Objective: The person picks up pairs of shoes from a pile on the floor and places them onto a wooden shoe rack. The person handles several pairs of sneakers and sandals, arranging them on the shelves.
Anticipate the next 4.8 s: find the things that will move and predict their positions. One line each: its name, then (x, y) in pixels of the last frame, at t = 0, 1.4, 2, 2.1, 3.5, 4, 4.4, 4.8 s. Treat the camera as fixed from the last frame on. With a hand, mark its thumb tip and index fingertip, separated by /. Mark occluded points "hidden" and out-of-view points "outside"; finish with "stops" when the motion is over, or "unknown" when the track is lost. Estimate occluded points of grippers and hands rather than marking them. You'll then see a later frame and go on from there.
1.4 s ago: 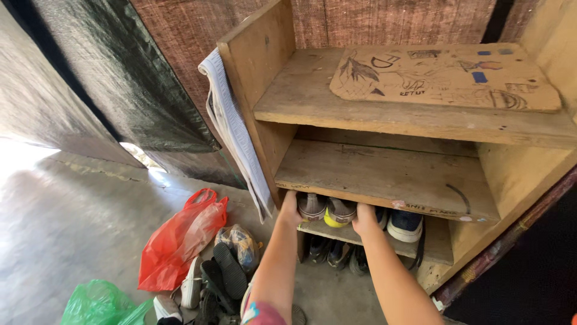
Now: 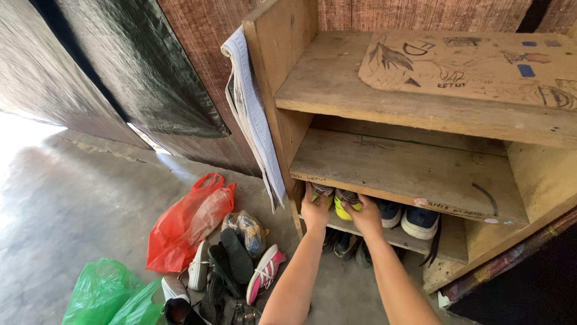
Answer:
neon yellow and grey sneaker: (346, 203) (355, 200) (362, 198) stops
black sneaker with white sole: (183, 313) (183, 313) (183, 313) (183, 313) (183, 313) (183, 313) (183, 313) outside
left hand: (325, 195)/(307, 182) (322, 196)/(305, 181) (267, 226)/(256, 213) (257, 232)/(246, 220) outside outside outside outside
right hand: (342, 203)/(355, 191) (325, 203)/(350, 184) (275, 239)/(290, 208) (264, 241)/(277, 210) outside outside outside/(177, 317) outside/(182, 308)

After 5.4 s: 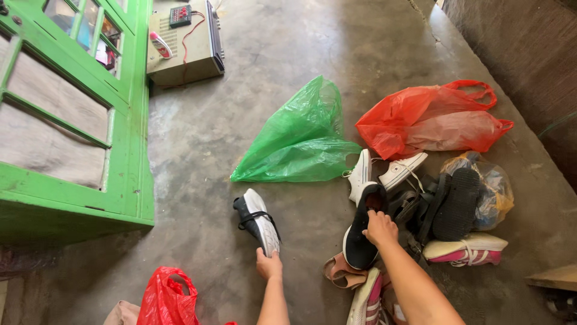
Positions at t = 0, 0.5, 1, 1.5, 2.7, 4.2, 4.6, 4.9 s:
black sneaker with white sole: (258, 222) (308, 204) (357, 193) (431, 207) outside outside outside outside
black sneaker with white sole: (364, 226) (375, 236) (412, 264) (519, 296) outside outside outside outside
left hand: (275, 247)/(259, 245) (298, 247)/(295, 237) (335, 238)/(343, 227) (408, 251)/(422, 244) outside outside outside outside
right hand: (363, 232)/(371, 214) (393, 248)/(393, 249) (437, 268)/(437, 257) outside outside outside outside unknown

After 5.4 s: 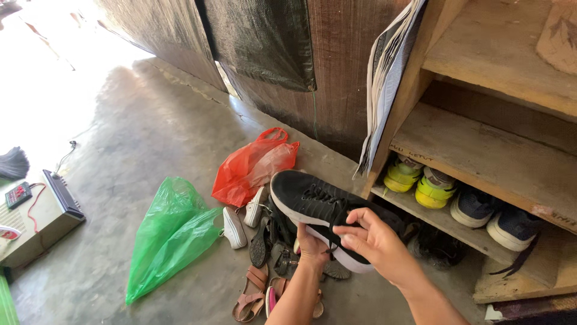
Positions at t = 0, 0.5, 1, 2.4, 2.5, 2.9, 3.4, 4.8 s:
black sneaker with white sole: (326, 207) (339, 208) (392, 209) (529, 268) (537, 269) (546, 270) (531, 249) (523, 232)
black sneaker with white sole: (347, 253) (347, 253) (373, 254) (449, 246) (453, 245) (459, 236) (457, 225) (478, 213)
left hand: (303, 216)/(319, 205) (308, 212)/(325, 201) (350, 218)/(366, 214) (440, 236)/(451, 230) (444, 233)/(457, 224) (456, 213)/(464, 203) (450, 193)/(453, 194) (487, 220)/(474, 188)
right hand: (346, 237)/(348, 224) (382, 247)/(393, 209) (408, 247)/(439, 211) (506, 297)/(576, 306) (510, 295)/outside (512, 279)/outside (501, 249)/(562, 257) (502, 228)/(560, 231)

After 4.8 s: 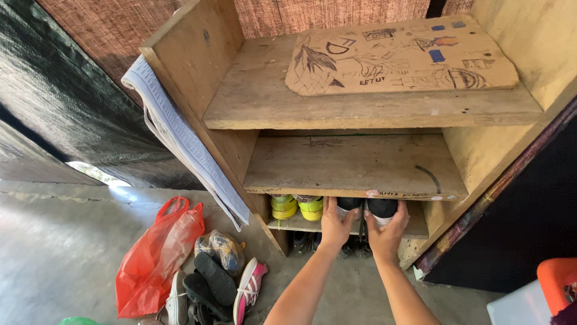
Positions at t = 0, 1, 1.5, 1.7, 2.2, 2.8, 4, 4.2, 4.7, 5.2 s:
left hand: (355, 212)/(334, 188) (358, 203)/(336, 184) (359, 202)/(337, 184) (360, 202)/(337, 184) (343, 210)/(319, 190) (284, 243)/(263, 224) outside outside outside outside
right hand: (367, 213)/(401, 198) (369, 199)/(391, 186) (369, 199)/(391, 186) (368, 200)/(391, 184) (340, 211)/(378, 195) (284, 243)/(313, 218) outside/(155, 304) outside/(143, 321) outside outside

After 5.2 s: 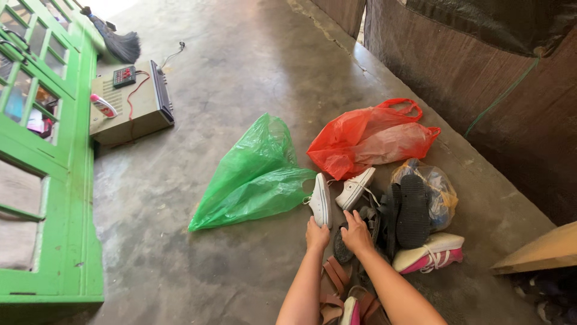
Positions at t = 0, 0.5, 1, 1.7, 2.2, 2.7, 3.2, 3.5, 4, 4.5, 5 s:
white canvas lace-up shoe: (320, 200) (320, 200) (319, 202) (322, 197) (336, 208) (430, 225) outside outside hidden hidden hidden
white canvas lace-up shoe: (355, 189) (355, 189) (357, 190) (349, 197) (373, 218) (458, 231) outside outside hidden outside hidden
left hand: (325, 221)/(311, 212) (325, 228)/(314, 217) (330, 227)/(324, 211) (332, 225)/(331, 209) (351, 240)/(354, 224) (454, 275)/(463, 248) outside outside unknown
right hand: (341, 228)/(346, 209) (345, 223)/(347, 208) (342, 212)/(337, 201) (342, 226)/(346, 218) (380, 259)/(385, 252) (460, 286)/(468, 275) outside outside unknown

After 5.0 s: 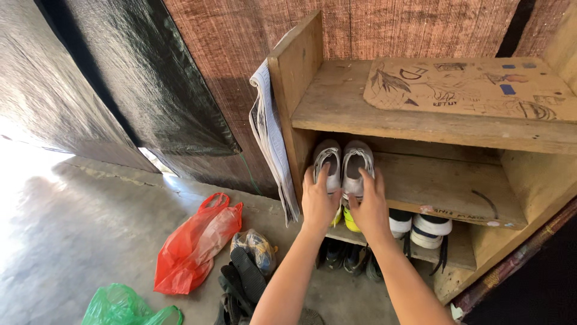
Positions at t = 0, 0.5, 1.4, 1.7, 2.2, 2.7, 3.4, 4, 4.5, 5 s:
white canvas lace-up shoe: (326, 165) (326, 159) (328, 150) (330, 148) (331, 147) (330, 145) (326, 154) (326, 154) hidden hidden
white canvas lace-up shoe: (357, 167) (353, 161) (354, 152) (354, 149) (354, 148) (351, 146) (347, 149) hidden hidden hidden
left hand: (339, 190)/(326, 163) (329, 180)/(324, 162) (333, 164)/(325, 145) (332, 161)/(325, 140) (335, 166)/(319, 142) (343, 163)/(319, 146) (311, 200)/(302, 177) (219, 249)/(208, 226) (182, 302)/(168, 284) outside/(178, 311)
right hand: (350, 194)/(363, 168) (347, 187)/(354, 166) (353, 171)/(357, 147) (350, 166)/(358, 144) (353, 162)/(358, 142) (346, 164)/(352, 144) (303, 199)/(307, 184) (218, 246)/(208, 233) (176, 303)/(161, 292) outside/(168, 314)

